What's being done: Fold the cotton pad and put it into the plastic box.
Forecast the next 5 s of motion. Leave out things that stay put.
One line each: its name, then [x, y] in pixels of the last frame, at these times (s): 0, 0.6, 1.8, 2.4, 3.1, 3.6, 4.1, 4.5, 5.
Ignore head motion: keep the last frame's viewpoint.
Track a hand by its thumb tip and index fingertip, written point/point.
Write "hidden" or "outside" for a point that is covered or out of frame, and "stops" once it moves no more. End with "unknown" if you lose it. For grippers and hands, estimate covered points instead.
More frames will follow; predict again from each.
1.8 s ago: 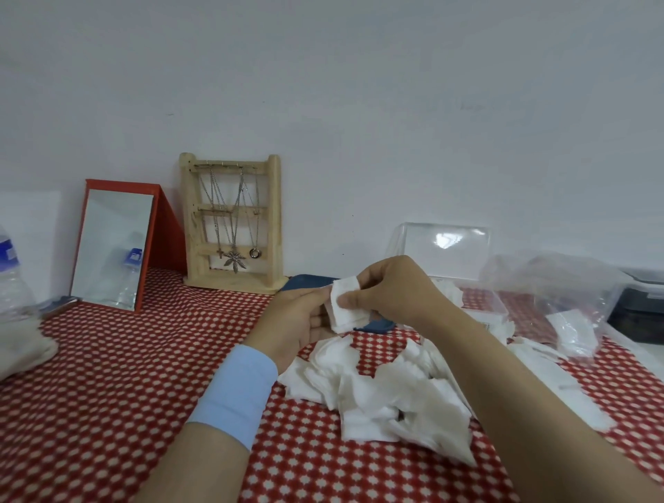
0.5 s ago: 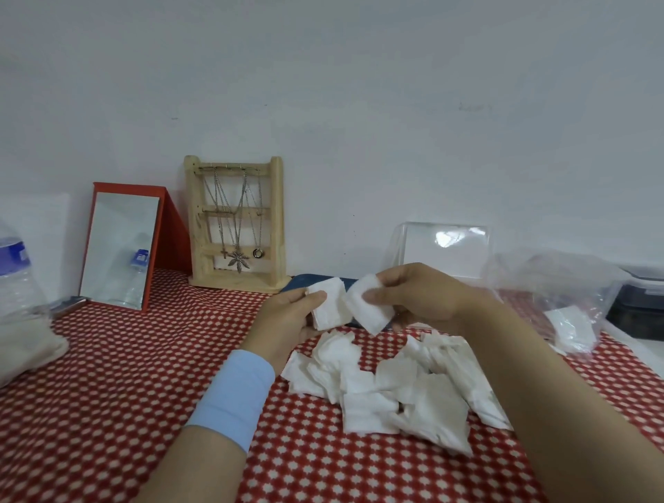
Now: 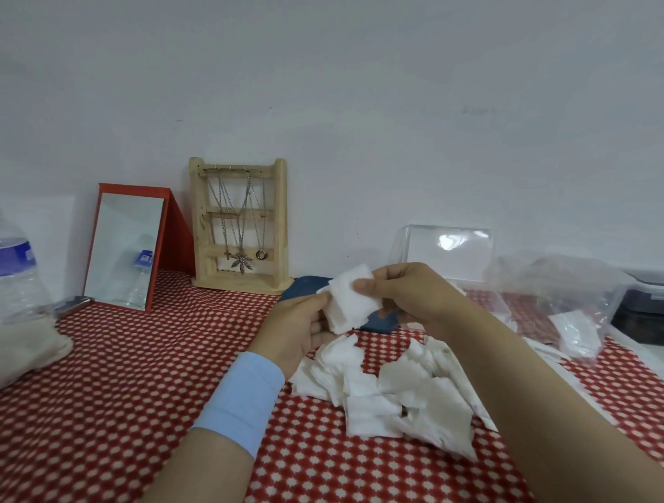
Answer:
stack of white cotton pads: [334, 310] [339, 306] [328, 302] [334, 309] [353, 309] [344, 303] [354, 305] [360, 310] [466, 255]
white cotton pad: [355, 296] [339, 305] hidden hidden hidden hidden hidden hidden hidden
white cotton pad: [360, 384] [360, 384] [370, 326] [365, 296] [358, 301] [371, 259] [356, 303] hidden hidden
left hand: [330, 297]/[340, 298] [335, 317]/[336, 303] [320, 297]/[327, 300] [332, 298]/[340, 300] [340, 289]/[352, 297] [330, 290]/[340, 295] [338, 283]/[354, 293] [354, 314]/[345, 289] [411, 249]/[413, 240]
right hand: [353, 284]/[361, 292] [354, 300]/[362, 294] [365, 316]/[365, 312] [365, 291]/[360, 282] [354, 285]/[356, 279] [379, 247]/[376, 242] [353, 287]/[355, 279] [361, 303]/[355, 297] [471, 255]/[474, 255]

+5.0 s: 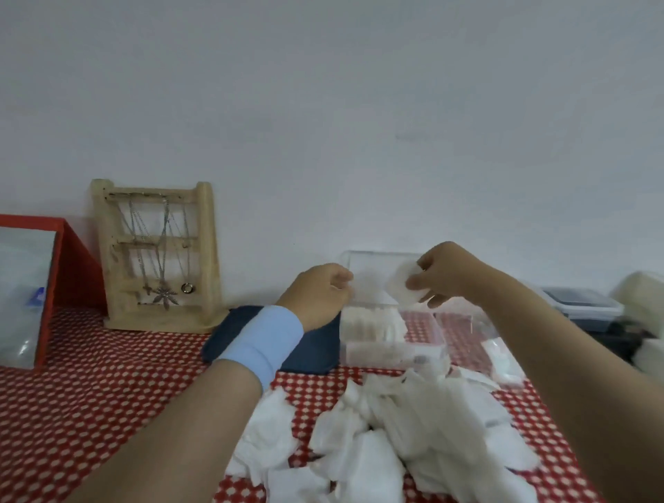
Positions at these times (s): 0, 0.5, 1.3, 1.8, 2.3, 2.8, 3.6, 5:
stack of white cotton pads: [406, 285] [428, 321] [403, 323] [400, 322] hidden hidden hidden hidden
white cotton pad: [273, 414] [273, 414] [273, 414] [273, 414] [273, 414] [278, 401] [303, 337] [322, 354]
left hand: [349, 284]/[353, 272] [402, 314]/[397, 323] [398, 328]/[391, 302] [397, 322]/[388, 293] [307, 335]/[312, 317] [277, 355]/[271, 390] [290, 328]/[297, 328] [316, 364]/[317, 341]
right hand: [410, 286]/[414, 285] [428, 310]/[433, 301] [405, 306]/[404, 317] [397, 308]/[402, 319] [336, 335]/[325, 328] [287, 383]/[286, 383] [318, 346]/[309, 340] [323, 345]/[317, 328]

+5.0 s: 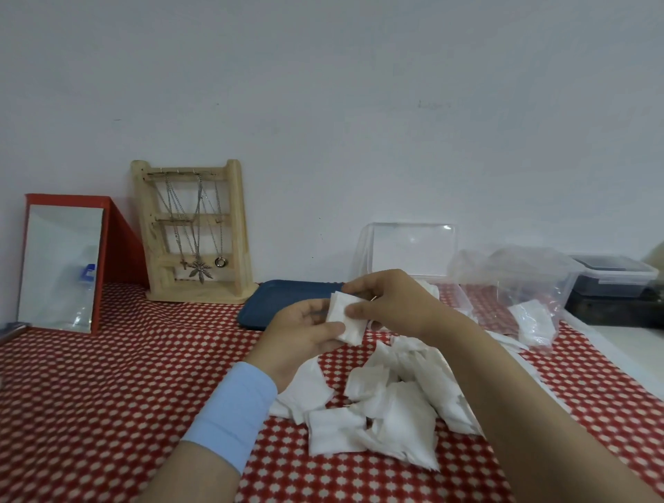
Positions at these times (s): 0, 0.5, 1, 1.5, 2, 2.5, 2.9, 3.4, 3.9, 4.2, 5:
white cotton pad: [348, 317] [422, 264] [456, 274] [434, 296] [430, 293] hidden hidden hidden hidden hidden hidden
white cotton pad: [302, 359] [302, 359] [302, 359] [302, 359] [302, 359] [302, 359] [302, 359] [302, 359] [305, 329] [291, 314] [273, 310]
white cotton pad: hidden hidden hidden hidden hidden hidden hidden hidden hidden [300, 364] [320, 328]
left hand: [343, 325]/[343, 306] [380, 263]/[376, 249] [445, 283]/[434, 290] [418, 302]/[423, 268] [408, 302]/[415, 269] [397, 299]/[401, 274] [391, 273]/[392, 262] [301, 346]/[287, 351] [301, 326]/[303, 329] [283, 313]/[289, 316] [268, 308]/[271, 304]
right hand: [350, 308]/[342, 293] [429, 257]/[427, 262] [467, 270]/[475, 272] [452, 279]/[450, 281] [457, 275]/[455, 282] [412, 297]/[411, 279] [413, 267]/[404, 266] [320, 349]/[322, 348] [313, 331]/[316, 329] [315, 335]/[314, 333] [325, 320]/[325, 316]

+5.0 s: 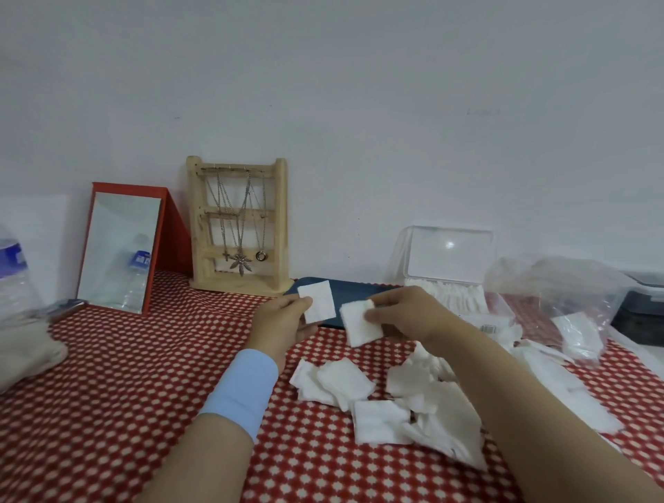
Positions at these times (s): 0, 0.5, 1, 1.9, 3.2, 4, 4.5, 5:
white cotton pad: [316, 302] [338, 306] [316, 302] [332, 306] [337, 315] [345, 318] [352, 320] [355, 317]
white cotton pad: [361, 323] [354, 308] [317, 301] [332, 305] hidden hidden hidden hidden
white cotton pad: [345, 380] [345, 380] [345, 380] [372, 348] [369, 300] [363, 301] [367, 303] [367, 311]
left hand: [311, 300]/[312, 296] [340, 302]/[349, 304] [313, 303]/[315, 297] [326, 303]/[330, 301] [336, 308]/[340, 307] [338, 307]/[346, 312] [349, 309]/[360, 311] [345, 305]/[351, 308]
right hand: [367, 316]/[365, 312] [356, 301]/[359, 302] [338, 368]/[331, 345] [376, 342]/[388, 336] [377, 294]/[382, 301] [371, 296]/[370, 301] [373, 302]/[371, 306] [375, 301]/[378, 303]

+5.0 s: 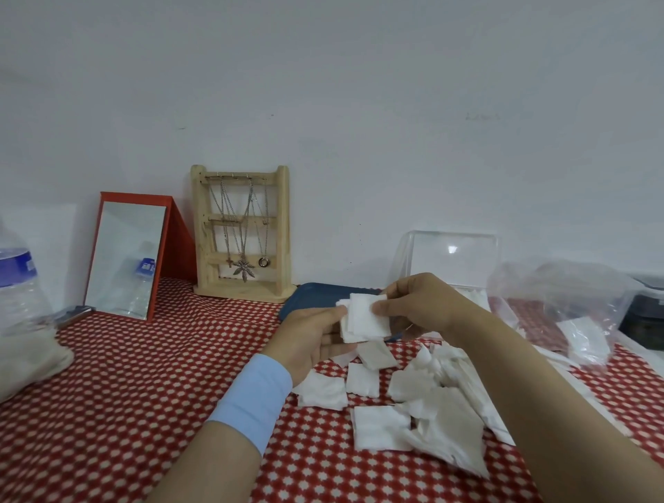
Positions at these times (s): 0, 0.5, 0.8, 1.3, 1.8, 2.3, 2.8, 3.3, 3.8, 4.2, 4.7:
white cotton pad: [356, 323] [357, 323] [359, 325] [349, 321] [358, 323] [358, 318] [335, 312] [337, 319] [361, 324] [358, 320] [324, 310]
white cotton pad: [368, 316] [361, 318] [363, 321] [369, 298] [362, 310] [359, 316] [336, 311] hidden hidden hidden hidden
white cotton pad: [377, 355] [377, 355] [377, 355] [377, 355] [377, 355] [377, 355] [371, 353] [380, 322] [366, 322] [359, 319] hidden
left hand: [346, 310]/[352, 314] [346, 314]/[355, 315] [347, 308]/[356, 312] [340, 309]/[348, 312] [348, 310]/[358, 312] [352, 307]/[356, 311] [331, 318]/[329, 308] [328, 311]/[333, 316] [352, 315]/[361, 319] [353, 324]/[361, 317] [319, 319]/[320, 306]
right hand: [376, 307]/[378, 308] [368, 304]/[369, 307] [368, 307]/[371, 309] [377, 291]/[374, 297] [369, 302]/[372, 305] [362, 306]/[369, 298] [386, 351]/[366, 346] [386, 299]/[368, 306] [358, 292]/[356, 285] [349, 294]/[354, 278] [350, 373]/[372, 363]

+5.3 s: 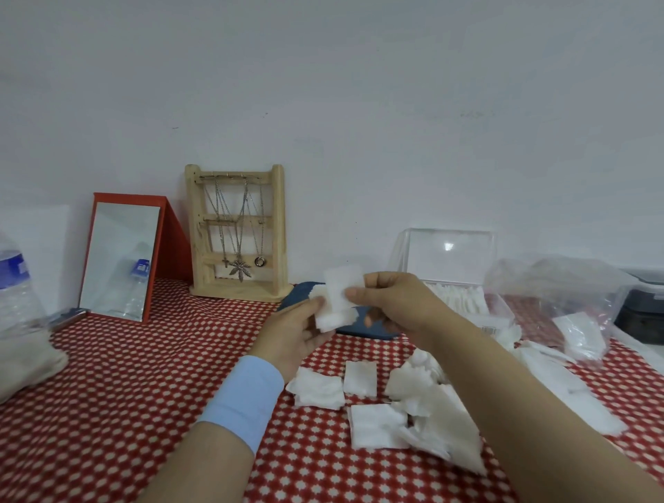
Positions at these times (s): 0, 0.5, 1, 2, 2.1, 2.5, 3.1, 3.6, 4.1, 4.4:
white cotton pad: [332, 309] [346, 305] [334, 308] [350, 321] [354, 321] [311, 305] [315, 306] [337, 312] [347, 314] [348, 313]
thin white cotton pad: [344, 289] [347, 301] [335, 307] hidden hidden hidden hidden hidden hidden hidden
white cotton pad: [360, 379] [360, 379] [360, 379] [355, 320] [356, 320] [313, 305] hidden hidden hidden hidden
white cotton pad: [316, 389] [316, 389] [316, 389] [316, 389] [316, 389] [316, 389] [345, 323] [355, 308] [354, 309] [350, 311]
left hand: [323, 300]/[328, 299] [334, 295]/[345, 295] [331, 315]/[332, 302] [342, 308]/[346, 311] [338, 300]/[347, 308] [311, 312]/[308, 300] [308, 301]/[311, 299] [334, 302]/[338, 306] [335, 298]/[342, 307] [336, 304]/[341, 309]
right hand: [346, 295]/[350, 297] [345, 305]/[363, 306] [362, 304]/[367, 321] [350, 310]/[353, 304] [348, 311]/[354, 301] [327, 350]/[323, 343] [342, 328]/[340, 322] [348, 308]/[357, 308] [351, 307]/[359, 304] [350, 296]/[354, 291]

